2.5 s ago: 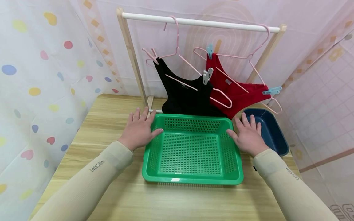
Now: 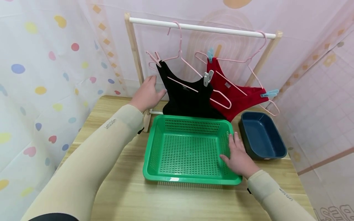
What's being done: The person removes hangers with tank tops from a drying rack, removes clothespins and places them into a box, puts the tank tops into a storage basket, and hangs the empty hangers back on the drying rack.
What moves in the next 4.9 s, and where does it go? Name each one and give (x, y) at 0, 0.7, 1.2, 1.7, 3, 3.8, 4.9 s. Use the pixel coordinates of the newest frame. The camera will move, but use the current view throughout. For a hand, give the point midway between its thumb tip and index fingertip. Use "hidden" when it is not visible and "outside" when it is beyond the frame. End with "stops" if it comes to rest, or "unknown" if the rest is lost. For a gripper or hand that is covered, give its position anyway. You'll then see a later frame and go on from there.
pink wire hanger: (184, 72) (184, 72) (183, 72) (184, 72) (187, 72) (188, 73) (191, 69)
white clothespin: (208, 79) (208, 79) (208, 78) (211, 76) (219, 72) (220, 78) (225, 73)
left hand: (153, 83) (152, 67) (153, 68) (153, 69) (152, 72) (152, 69) (152, 65)

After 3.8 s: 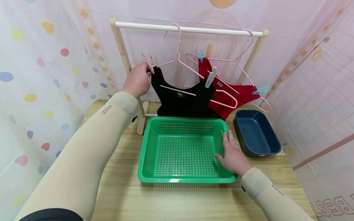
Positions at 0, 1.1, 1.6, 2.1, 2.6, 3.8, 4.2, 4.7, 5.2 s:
black tank top: (184, 102) (185, 98) (186, 97) (189, 95) (187, 99) (188, 108) (188, 114) (186, 117) (184, 119)
pink wire hanger: (179, 74) (182, 70) (183, 67) (185, 65) (183, 71) (184, 89) (186, 99) (186, 111) (184, 113)
pink clothespin: (150, 65) (150, 59) (151, 57) (151, 55) (149, 60) (148, 82) (150, 92) (152, 103) (150, 106)
white clothespin: (211, 77) (216, 72) (218, 71) (221, 70) (219, 78) (224, 92) (224, 103) (223, 113) (222, 115)
left hand: (143, 71) (143, 67) (143, 65) (145, 62) (144, 68) (140, 92) (141, 100) (143, 112) (139, 118)

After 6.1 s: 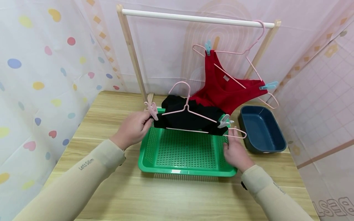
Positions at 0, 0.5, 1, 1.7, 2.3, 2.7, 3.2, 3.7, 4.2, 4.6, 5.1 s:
pink wire hanger: (187, 117) (188, 121) (188, 122) (187, 124) (188, 125) (189, 127) stops
pink clothespin: (153, 110) (153, 115) (154, 116) (154, 117) (155, 120) (156, 123) (157, 124) stops
white clothespin: (225, 122) (224, 126) (224, 127) (223, 128) (223, 130) (223, 134) (223, 136) stops
left hand: (144, 120) (142, 126) (143, 127) (144, 127) (144, 130) (145, 132) (146, 133) stops
right hand: (218, 134) (223, 134) (223, 135) (223, 134) (237, 129) (240, 117) (222, 109) (204, 106) (191, 107) (189, 108) (187, 109)

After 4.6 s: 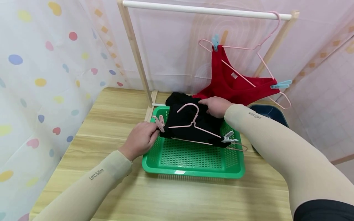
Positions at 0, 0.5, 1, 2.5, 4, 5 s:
right hand: (194, 107) (192, 107) (193, 110) (198, 116) (190, 111) (195, 114)

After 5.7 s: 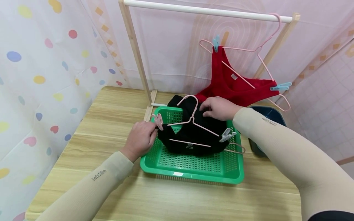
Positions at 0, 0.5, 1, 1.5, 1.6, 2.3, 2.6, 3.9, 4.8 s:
right hand: (193, 114) (187, 112) (186, 113) (186, 111) (186, 111) (186, 107) (187, 105) (193, 121) (187, 117)

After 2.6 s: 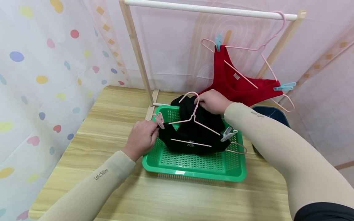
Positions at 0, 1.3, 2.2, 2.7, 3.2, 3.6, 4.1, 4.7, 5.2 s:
black tank top: (194, 130) (193, 132) (193, 133) (193, 133) (193, 133) (193, 133) (193, 135) (193, 137) (193, 138)
right hand: (188, 104) (194, 121) (188, 117) (189, 117) (191, 113) (193, 116) (196, 122) (197, 124) (203, 120)

